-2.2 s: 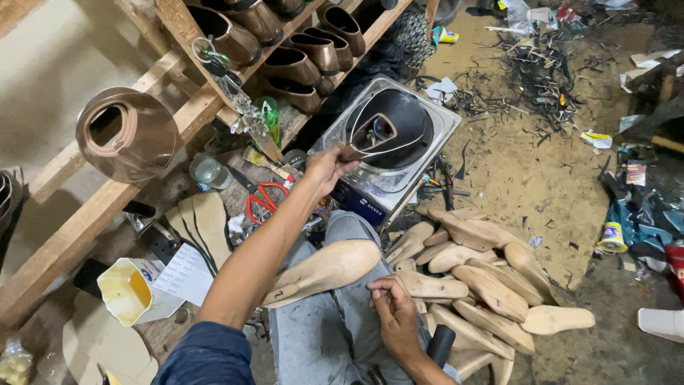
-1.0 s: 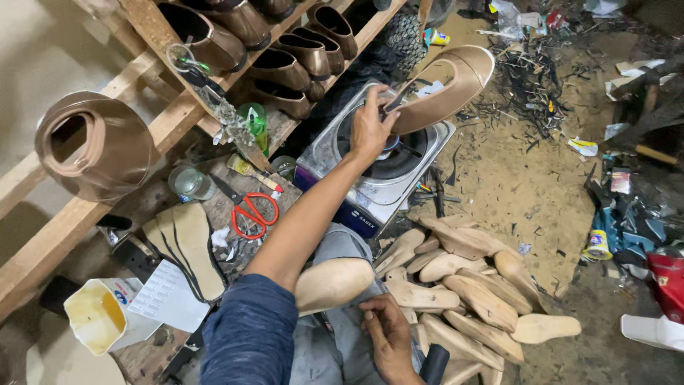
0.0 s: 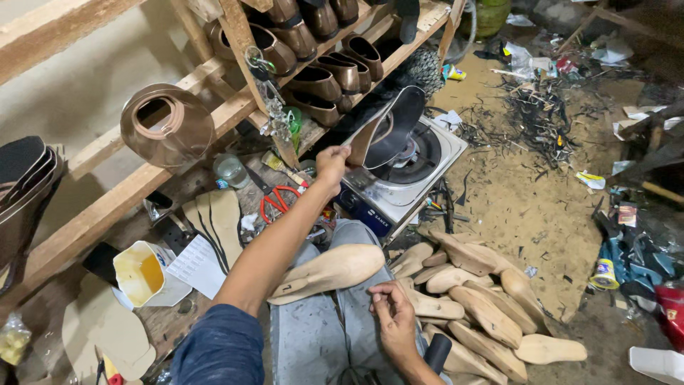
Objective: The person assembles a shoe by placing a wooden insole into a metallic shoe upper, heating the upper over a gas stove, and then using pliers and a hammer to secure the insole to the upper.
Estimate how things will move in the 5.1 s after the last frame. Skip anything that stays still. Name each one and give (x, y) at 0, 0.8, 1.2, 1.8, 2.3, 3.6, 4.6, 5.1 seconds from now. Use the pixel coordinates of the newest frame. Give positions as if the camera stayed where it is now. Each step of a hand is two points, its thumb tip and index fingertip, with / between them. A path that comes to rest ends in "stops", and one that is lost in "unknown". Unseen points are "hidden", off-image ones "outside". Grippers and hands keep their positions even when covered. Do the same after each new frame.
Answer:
metallic bronze shoe upper: (387, 128) (344, 235) (312, 235) (338, 270) (340, 272) (351, 271) (359, 273) (358, 275)
wooden shoe last with insole: (327, 272) (327, 272) (327, 272) (327, 272) (327, 272) (349, 280) (357, 283) (359, 284)
left hand: (349, 144)/(352, 147) (262, 277)/(258, 253) (236, 307)/(228, 299) (271, 307)/(270, 291) (278, 315)/(274, 296) (303, 314)/(297, 288) (314, 324)/(305, 294) (313, 327)/(306, 298)
right hand: (376, 296)/(372, 293) (402, 214)/(397, 203) (397, 204)/(397, 197) (391, 248)/(398, 252) (397, 247)/(397, 251) (414, 249)/(412, 252) (417, 247)/(417, 249) (417, 250)/(418, 251)

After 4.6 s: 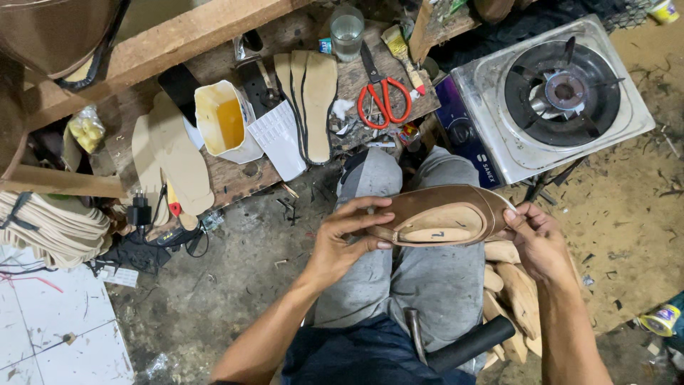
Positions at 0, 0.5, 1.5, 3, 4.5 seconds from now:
metallic bronze shoe upper: (444, 214) (442, 215) (430, 213) (386, 280) (400, 213)
wooden shoe last with insole: (439, 225) (440, 227) (418, 218) (373, 296) (413, 232)
black lasting pliers: (267, 88) (267, 88) (267, 88) (267, 88) (540, 194)
left hand: (386, 248)/(392, 217) (384, 251)/(391, 221) (346, 233)/(356, 209) (384, 275)/(378, 238) (396, 212)/(394, 167)
right hand: (511, 213)/(509, 214) (510, 215)/(510, 217) (500, 216)/(499, 217) (338, 118)/(333, 117) (560, 171)/(530, 172)

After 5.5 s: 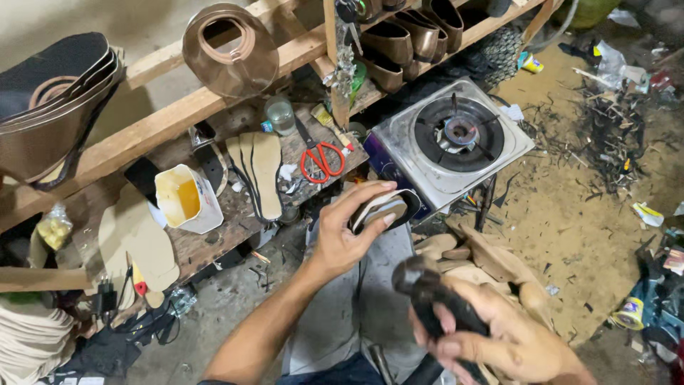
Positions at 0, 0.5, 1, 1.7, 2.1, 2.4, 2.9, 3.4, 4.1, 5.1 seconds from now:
metallic bronze shoe upper: (385, 211) (396, 250) (396, 237) (385, 196) (388, 196) (390, 202) (387, 207) (386, 203) (385, 207) (371, 239)
wooden shoe last with insole: (383, 212) (376, 230) (377, 222) (383, 198) (383, 196) (386, 204) (384, 210) (379, 205) (378, 209) (367, 244)
black lasting pliers: (440, 315) (471, 311) (479, 287) (414, 210) (416, 213) (429, 243) (424, 243) (406, 225) (404, 225) (427, 289)
left hand: (388, 218)/(388, 187) (415, 273)/(428, 247) (414, 251)/(426, 220) (390, 200)/(400, 165) (386, 193)/(399, 162) (390, 198)/(403, 170) (397, 207)/(404, 179) (386, 201)/(398, 173) (377, 203)/(396, 177) (363, 212)/(361, 172)
right hand: (450, 310)/(427, 297) (469, 327)/(456, 307) (448, 282)/(455, 280) (404, 228)/(416, 231) (406, 225)/(414, 221) (423, 240)/(409, 231) (414, 249)/(410, 234) (396, 232)/(410, 225) (400, 240)/(416, 227) (411, 282)/(411, 278)

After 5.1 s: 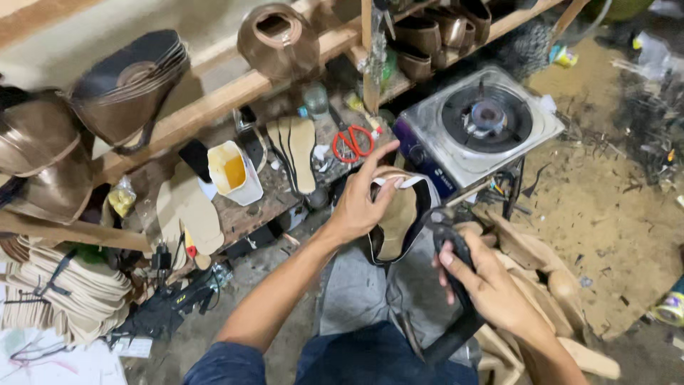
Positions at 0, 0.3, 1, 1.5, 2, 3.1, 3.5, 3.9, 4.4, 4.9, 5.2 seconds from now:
metallic bronze shoe upper: (400, 214) (396, 253) (395, 261) (396, 262) (396, 264) (416, 203) (379, 191) (375, 188) (406, 288) (410, 308) (413, 311)
wooden shoe last with insole: (397, 218) (396, 255) (395, 264) (395, 267) (396, 268) (438, 226) (384, 193) (378, 180) (411, 319) (410, 347) (413, 348)
black lasting pliers: (453, 257) (431, 226) (402, 201) (394, 214) (396, 217) (367, 305) stops
left hand: (393, 189)/(392, 151) (394, 220)/(384, 185) (404, 235)/(401, 209) (402, 236)/(402, 207) (403, 236)/(403, 206) (404, 227)/(402, 199) (366, 181)/(375, 178) (355, 172)/(367, 166) (394, 316)/(381, 260) (376, 285)/(378, 290) (380, 283)/(384, 287)
right hand: (437, 254)/(438, 253) (426, 237)/(428, 243) (417, 234)/(424, 233) (413, 246)/(422, 240) (411, 239)/(421, 238) (447, 271)/(464, 240) (454, 253)/(455, 235) (441, 260)/(438, 252) (440, 268)/(435, 257) (446, 291)/(453, 287) (448, 289)/(452, 287)

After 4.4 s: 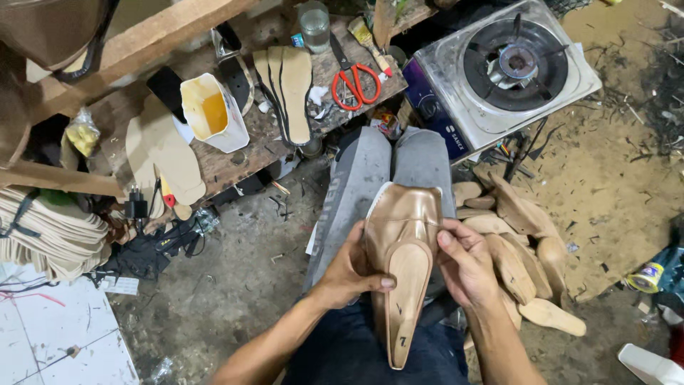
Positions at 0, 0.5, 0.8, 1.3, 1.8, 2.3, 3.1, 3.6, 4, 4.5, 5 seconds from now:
metallic bronze shoe upper: (404, 251) (405, 269) (408, 272) (398, 244) (385, 151) (383, 156) (385, 159) (385, 160) (383, 158) (381, 158) (378, 140)
wooden shoe last with insole: (406, 283) (402, 307) (404, 308) (411, 272) (386, 146) (374, 143) (371, 144) (377, 158) (377, 160) (378, 160) (378, 139)
black lasting pliers: (375, 306) (375, 306) (375, 306) (375, 306) (423, 283) (447, 206) (443, 172) (446, 177) (454, 173) (464, 158) (455, 198)
left hand: (390, 281)/(380, 220) (371, 244)/(373, 250) (376, 242)/(379, 246) (373, 219)/(372, 222) (422, 168)/(414, 140) (409, 172)/(418, 137) (398, 169)/(420, 136) (428, 156)/(429, 140) (417, 170)/(432, 133) (418, 169)/(433, 136) (353, 137)/(337, 117)
right hand: (442, 232)/(438, 220) (444, 254)/(452, 251) (447, 253)/(451, 251) (453, 221)/(438, 202) (393, 276)/(396, 269) (424, 205)/(422, 198) (423, 191)/(434, 186) (425, 199)/(439, 192) (430, 188)/(442, 186) (442, 171)/(439, 175) (429, 185)/(427, 186)

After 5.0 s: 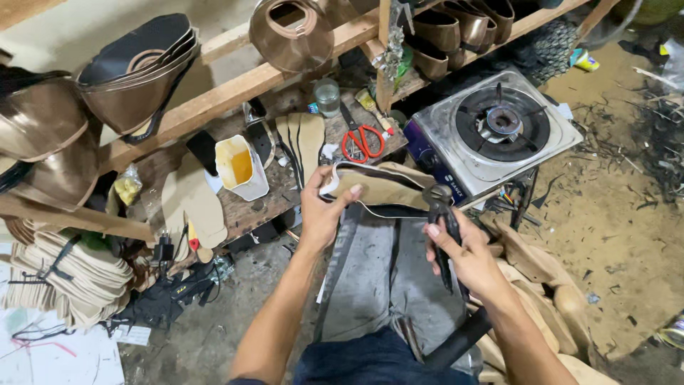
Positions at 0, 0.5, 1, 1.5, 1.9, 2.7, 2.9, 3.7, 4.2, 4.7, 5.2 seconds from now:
metallic bronze shoe upper: (383, 190) (397, 211) (398, 205) (398, 204) (399, 204) (399, 200) (399, 206) (401, 196) (411, 201) (542, 132) (577, 90)
wooden shoe last with insole: (383, 189) (396, 192) (397, 190) (397, 188) (399, 206) (402, 204) (396, 188) (406, 217) (416, 224) (554, 130) (570, 82)
black lasting pliers: (445, 233) (395, 264) (383, 242) (372, 238) (384, 242) (370, 231) (364, 277) (380, 312) (380, 312) (397, 320) (397, 337)
left hand: (360, 188)/(347, 171) (359, 235)/(361, 212) (357, 226)/(356, 202) (350, 233)/(361, 200) (363, 213)/(362, 194) (356, 227)/(367, 193) (360, 233)/(362, 200) (393, 232)/(391, 214) (401, 237)/(398, 215) (400, 324)/(405, 306) (404, 328)/(409, 316)
right hand: (430, 229)/(429, 231) (393, 268)/(389, 256) (380, 251)/(394, 247) (372, 249)/(383, 245) (387, 250)/(396, 239) (374, 243)/(386, 240) (368, 284)/(375, 273) (404, 265)/(422, 233) (406, 265)/(433, 237) (550, 153)/(568, 125) (559, 112)/(538, 102)

